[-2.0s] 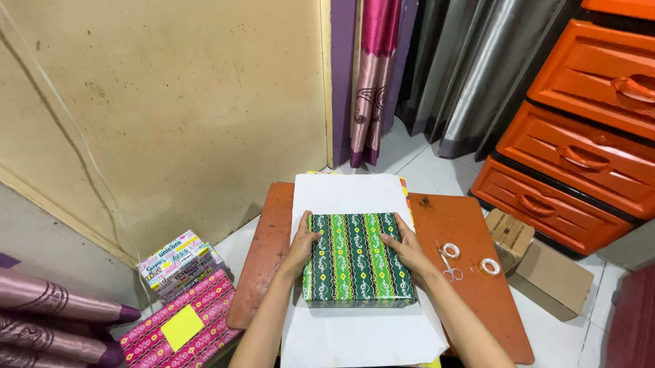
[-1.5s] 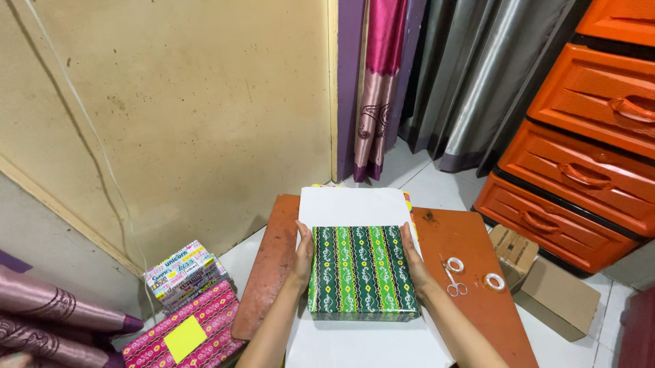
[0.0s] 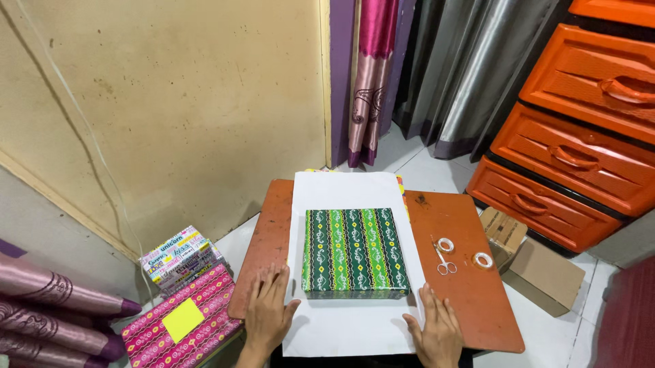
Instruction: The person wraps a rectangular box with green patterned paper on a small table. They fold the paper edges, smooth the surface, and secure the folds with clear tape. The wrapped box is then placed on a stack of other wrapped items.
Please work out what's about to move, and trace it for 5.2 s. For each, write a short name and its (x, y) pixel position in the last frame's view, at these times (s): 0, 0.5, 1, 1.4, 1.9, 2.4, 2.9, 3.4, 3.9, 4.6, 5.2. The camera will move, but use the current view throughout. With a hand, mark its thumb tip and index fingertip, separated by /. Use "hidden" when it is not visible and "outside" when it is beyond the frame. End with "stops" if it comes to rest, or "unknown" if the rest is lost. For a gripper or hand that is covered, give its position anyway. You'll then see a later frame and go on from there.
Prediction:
green patterned wrapped box: (354, 252) (354, 252) (354, 252) (359, 246) (364, 234) (373, 233) (377, 238) (378, 240) (377, 237) stops
small orange table: (375, 261) (379, 247) (376, 244) (381, 238) stops
left hand: (301, 299)/(284, 268) (307, 275)/(296, 248) (316, 274)/(301, 248) (320, 230)/(308, 218) (336, 208)/(317, 201) (327, 194)/(315, 180) (327, 198)/(340, 191) (349, 229)/(312, 195) (350, 235)/(317, 207) (354, 245)/(318, 211) (347, 256)/(329, 223)
right hand: (405, 313)/(429, 284) (412, 291)/(433, 269) (417, 281)/(434, 260) (392, 226)/(409, 206) (385, 204)/(392, 195) (414, 208)/(435, 177) (429, 199)/(415, 194) (416, 227)/(433, 200) (406, 232)/(414, 217) (398, 242)/(406, 229) (389, 257)/(405, 234)

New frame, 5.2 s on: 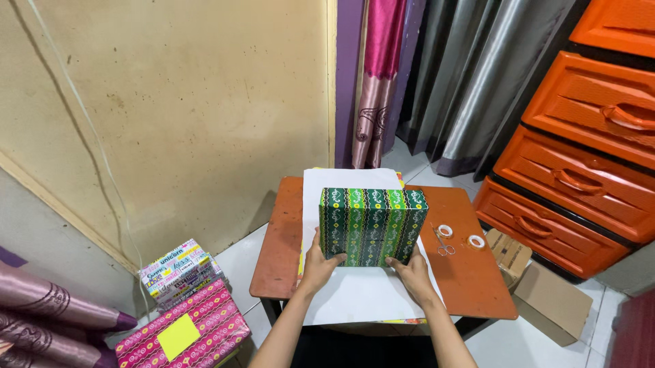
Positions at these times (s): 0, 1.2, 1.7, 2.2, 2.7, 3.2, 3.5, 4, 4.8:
green patterned wrapped box: (370, 226) (305, 241) (189, 307) (152, 342) (159, 338) (169, 339) (169, 334) (178, 330) (176, 335)
yellow sticky note: (178, 336) (178, 336) (188, 321) (198, 307) (207, 294) (179, 273) (162, 312) (149, 331) (150, 341)
left hand: (346, 257)/(329, 225) (280, 263)/(279, 256) (152, 346)/(141, 326) outside/(109, 364) outside/(115, 362) outside/(120, 355) (148, 363)/(125, 349) (154, 359)/(143, 352) outside/(136, 367)
right hand: (386, 259)/(402, 238) (352, 250)/(347, 234) (263, 279)/(255, 273) (217, 311)/(215, 283) (219, 294)/(221, 281) (216, 262)/(217, 253) (192, 289)/(192, 284) (174, 314)/(177, 303) (197, 311)/(216, 283)

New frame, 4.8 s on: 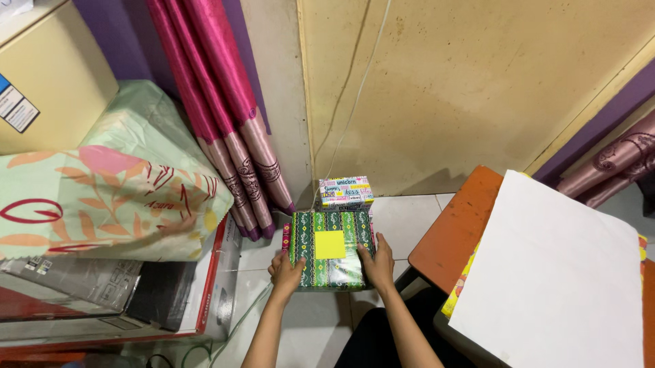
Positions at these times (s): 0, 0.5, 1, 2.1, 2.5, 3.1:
left hand: (304, 261)/(293, 251) (292, 249)/(289, 246) (290, 250)/(270, 244) (324, 275)/(307, 243) stops
right hand: (358, 244)/(379, 230) (360, 245)/(364, 234) (358, 249)/(368, 235) (352, 275)/(367, 243) stops

